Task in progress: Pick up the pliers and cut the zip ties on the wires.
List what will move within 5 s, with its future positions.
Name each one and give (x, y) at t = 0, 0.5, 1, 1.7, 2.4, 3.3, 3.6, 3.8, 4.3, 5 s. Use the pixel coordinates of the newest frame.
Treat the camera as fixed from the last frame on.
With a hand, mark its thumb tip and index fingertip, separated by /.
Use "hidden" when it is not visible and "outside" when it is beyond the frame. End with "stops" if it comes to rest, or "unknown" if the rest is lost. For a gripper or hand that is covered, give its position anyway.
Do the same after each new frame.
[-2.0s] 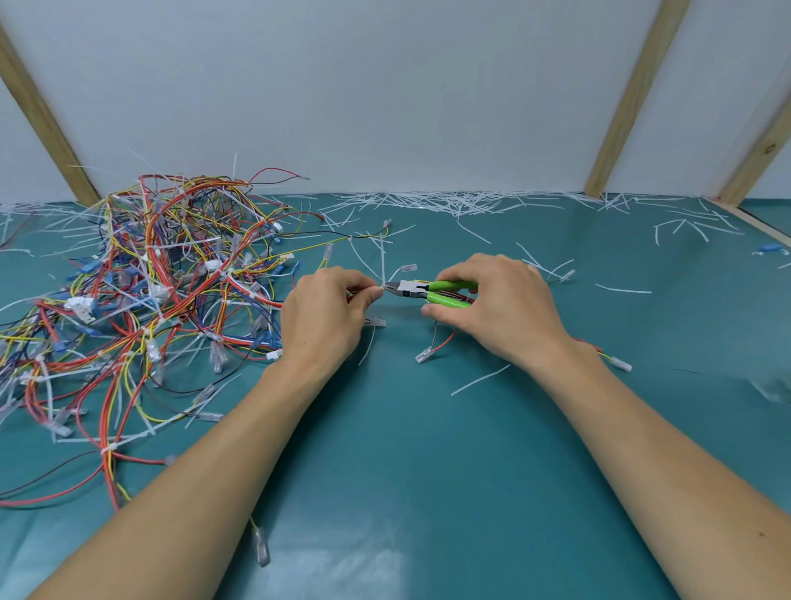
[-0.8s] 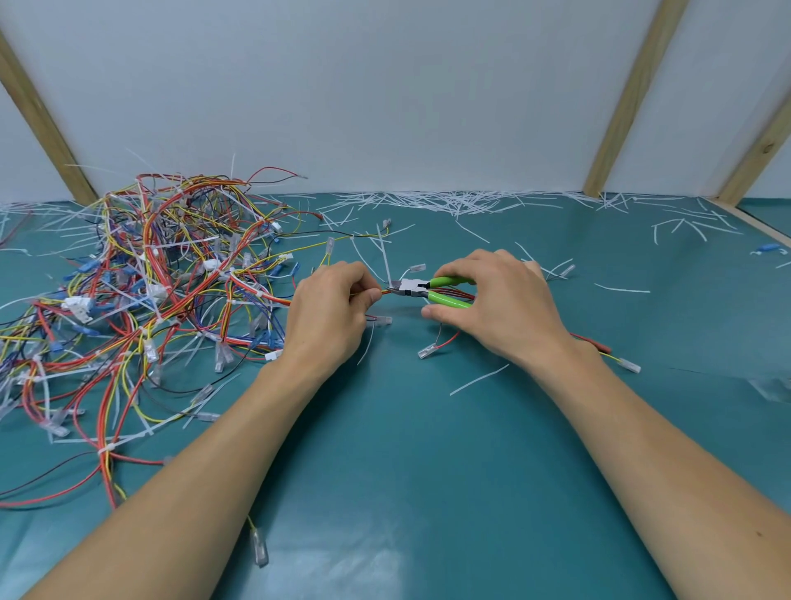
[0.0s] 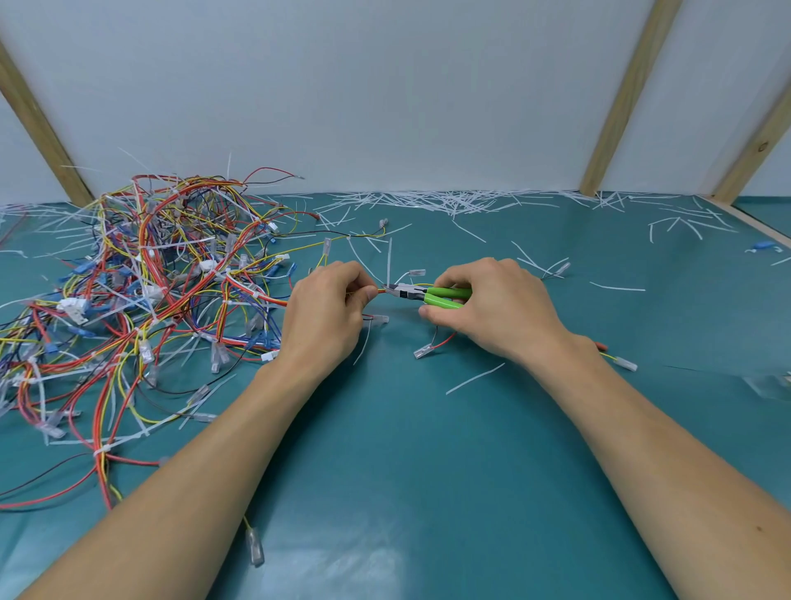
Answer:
green-handled cutting pliers: (429, 294) (428, 296) (431, 291) (451, 257) (467, 251) (450, 250) (434, 258) (424, 266) (444, 263) (433, 284)
multicolored wire harness with zip ties: (386, 291) (385, 290) (384, 286) (394, 278) (385, 238) (407, 251) (382, 290) (380, 297) (383, 285) (383, 288)
left hand: (371, 287)/(371, 292) (369, 286)/(371, 291) (368, 282)/(370, 287) (365, 274)/(368, 279) (338, 248)/(353, 239) (416, 280)/(408, 261) (404, 277)/(400, 268) (398, 281)/(396, 311) (380, 277)/(381, 297) (376, 282)/(379, 304)
right hand: (419, 303)/(433, 292) (418, 305)/(425, 290) (421, 297)/(430, 290) (458, 280)/(457, 267) (474, 276)/(476, 263) (447, 267)/(456, 259) (431, 279)/(441, 268) (420, 288)/(432, 275) (423, 275)/(450, 270) (413, 288)/(446, 285)

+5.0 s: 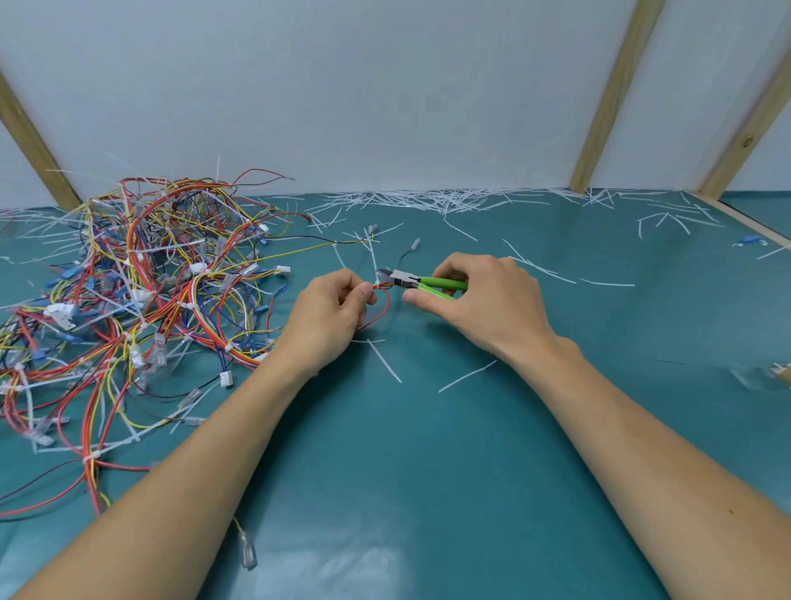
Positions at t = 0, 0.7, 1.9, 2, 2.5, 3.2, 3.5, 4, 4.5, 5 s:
green-handled cutting pliers: (424, 283) (420, 287) (421, 295) (421, 295) (421, 296) (429, 280) (494, 247) (423, 256) (514, 215) (577, 224)
multicolored wire harness with zip ties: (374, 288) (373, 288) (375, 294) (375, 294) (375, 295) (376, 291) (376, 284) (398, 289) (402, 262) (424, 298)
left hand: (367, 282)/(371, 304) (364, 282)/(369, 300) (364, 285)/(367, 306) (364, 285)/(367, 306) (365, 285)/(369, 308) (367, 285)/(370, 307) (362, 278)/(369, 300) (397, 284)/(399, 291) (365, 244)/(348, 214) (345, 280)/(346, 276)
right hand: (405, 288)/(437, 283) (404, 295)/(433, 286) (403, 303)/(436, 304) (404, 303)/(435, 304) (404, 302)/(435, 305) (409, 278)/(441, 292) (498, 214)/(478, 254) (410, 281)/(417, 274) (483, 244)/(494, 235) (549, 244)/(564, 237)

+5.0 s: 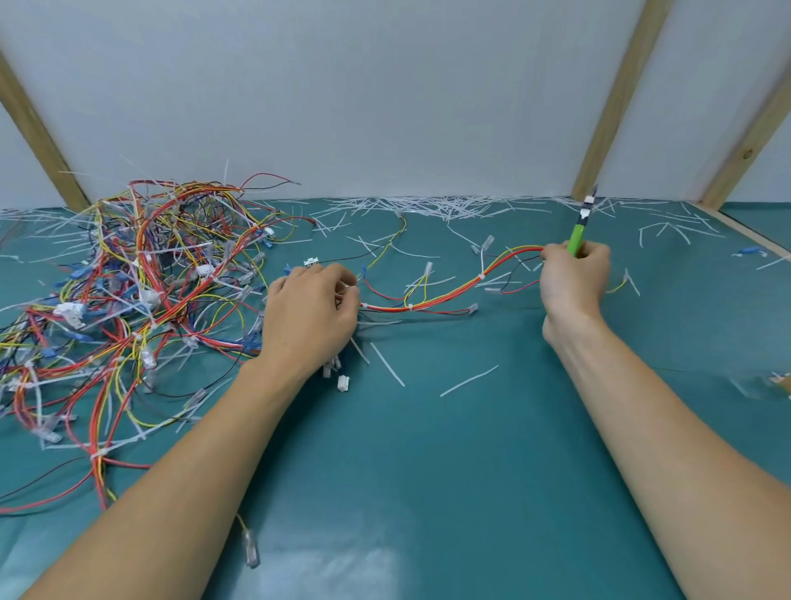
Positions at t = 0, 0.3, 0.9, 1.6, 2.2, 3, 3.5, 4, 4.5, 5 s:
green-handled cutting pliers: (578, 233) (499, 219) (507, 227) (450, 260) (443, 265) (446, 260) (437, 263) (426, 259) (425, 262) (451, 254)
multicolored wire harness with zip ties: (426, 303) (420, 308) (445, 243) (410, 276) (399, 278) (413, 277) (404, 284) (401, 283) (400, 287) (417, 290)
left hand: (350, 284)/(351, 281) (366, 284)/(356, 283) (318, 249)/(327, 242) (397, 269)/(387, 298) (400, 296)/(396, 290) (410, 278)/(394, 286) (385, 262)/(395, 276) (361, 259)/(381, 263) (364, 256)/(392, 266) (387, 262)/(400, 268)
right hand: (551, 252)/(566, 246) (492, 248)/(504, 225) (468, 241)/(480, 242) (411, 285)/(429, 272) (409, 290)/(424, 280) (423, 280)/(435, 275) (413, 291)/(428, 284) (398, 297)/(421, 268) (398, 293)/(422, 273) (415, 283)/(424, 279)

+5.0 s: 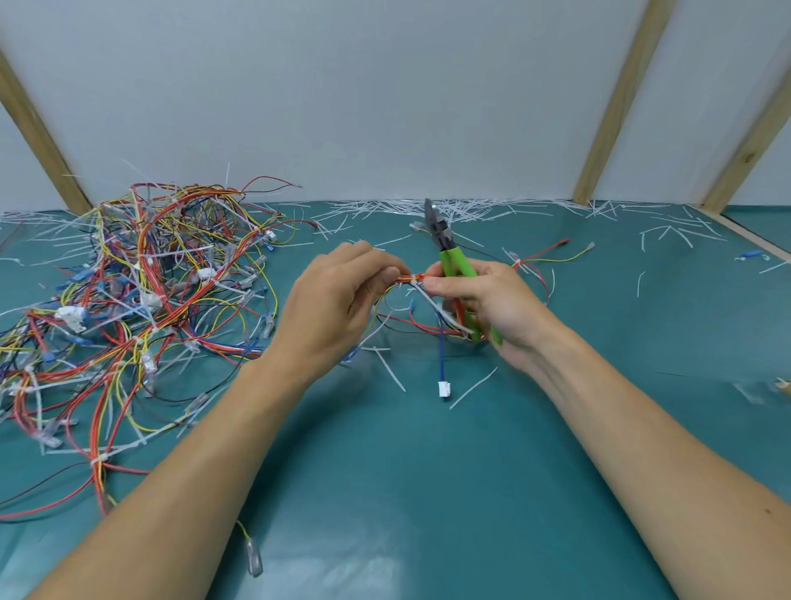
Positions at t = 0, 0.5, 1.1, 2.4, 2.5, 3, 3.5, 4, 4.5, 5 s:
green-handled cutting pliers: (454, 259) (448, 264) (440, 267) (432, 286) (420, 282) (419, 283) (418, 283) (430, 283) (430, 284) (420, 281)
multicolored wire harness with zip ties: (420, 294) (427, 306) (401, 295) (403, 302) stops
left hand: (390, 267)/(402, 272) (423, 297)/(425, 281) (374, 262)/(384, 273) (378, 270)/(376, 283) stops
right hand: (418, 287)/(426, 283) (422, 298)/(418, 290) (424, 267)/(437, 289) (414, 279)/(432, 303) (416, 269)/(437, 306) (416, 272)/(441, 308) (418, 273)/(443, 309) (414, 272)/(439, 298) (412, 276)/(441, 301) (415, 271)/(444, 303)

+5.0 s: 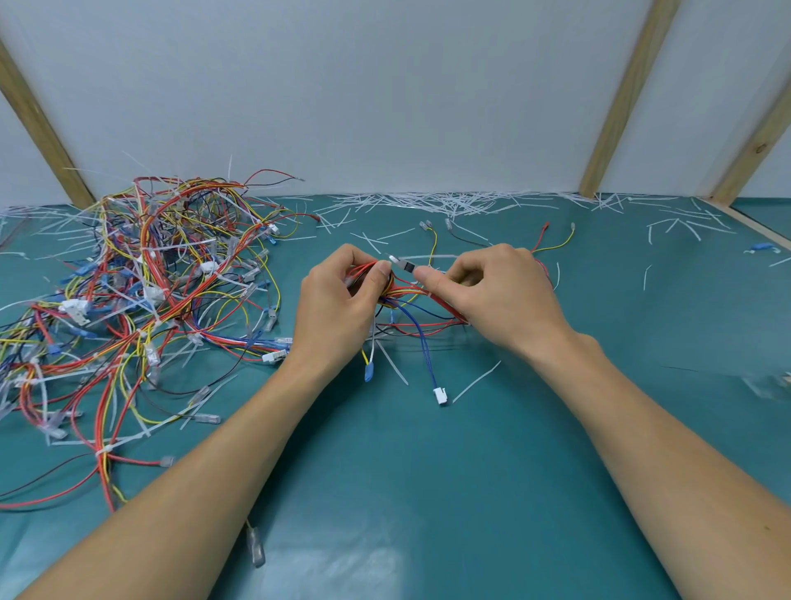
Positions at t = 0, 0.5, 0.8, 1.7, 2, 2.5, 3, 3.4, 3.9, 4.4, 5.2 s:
green-handled cutting pliers: (423, 273) (465, 232) (427, 267) (522, 222) (530, 229) (495, 227) (491, 231) (451, 259) (458, 245) (444, 254) (440, 256)
multicolored wire harness with zip ties: (408, 294) (414, 293) (397, 289) (464, 223) (468, 230) (453, 253) (353, 299) (332, 319) (377, 339) (389, 343) (386, 343)
left hand: (386, 263)/(380, 279) (383, 263)/(384, 268) (391, 253)/(350, 232) (397, 314)/(417, 274) (400, 276)/(408, 291) (399, 271)/(414, 258) (344, 238)/(363, 228) (321, 250)/(345, 250) (329, 236)/(260, 195) (393, 252)/(409, 266) (402, 269)/(406, 258)
right hand: (417, 263)/(447, 296) (443, 222)/(456, 268) (410, 292)/(427, 284) (481, 227)/(491, 217) (494, 229)/(503, 221) (453, 253)/(445, 232) (459, 255)/(456, 233) (437, 295)/(432, 277) (444, 255)/(446, 249) (427, 268)/(419, 255) (409, 268)/(416, 262)

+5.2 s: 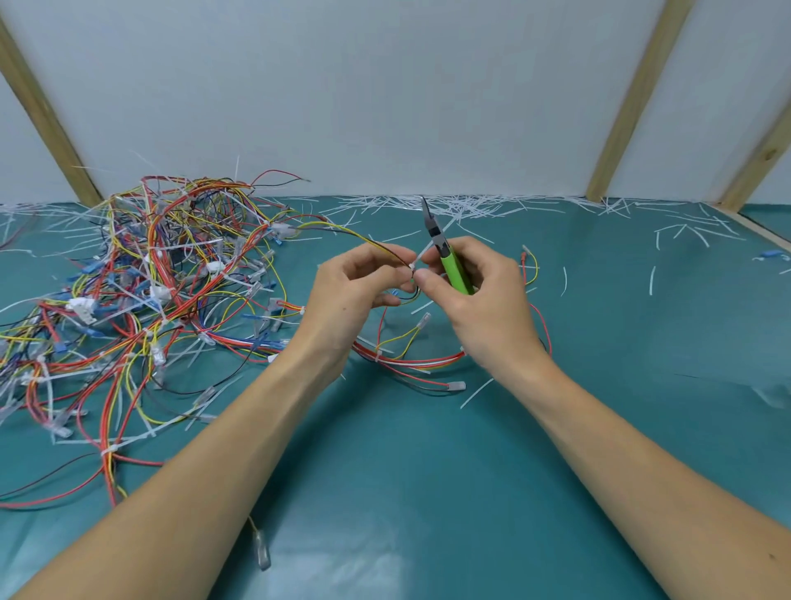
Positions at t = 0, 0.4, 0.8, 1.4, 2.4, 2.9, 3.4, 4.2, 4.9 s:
green-handled cutting pliers: (449, 260) (448, 261) (445, 268) (439, 271) (440, 272) (439, 277) (438, 280) (438, 284) (435, 288)
left hand: (410, 272)/(415, 261) (380, 250)/(374, 250) (371, 247)/(365, 248) (377, 250)/(372, 251) stops
right hand: (417, 271)/(424, 265) (415, 266)/(440, 262) (418, 274)/(445, 272) (414, 275)/(440, 269) (419, 269)/(440, 278) (418, 276)/(440, 282) (411, 274)/(440, 291) (410, 272)/(439, 277) (444, 242)/(449, 278)

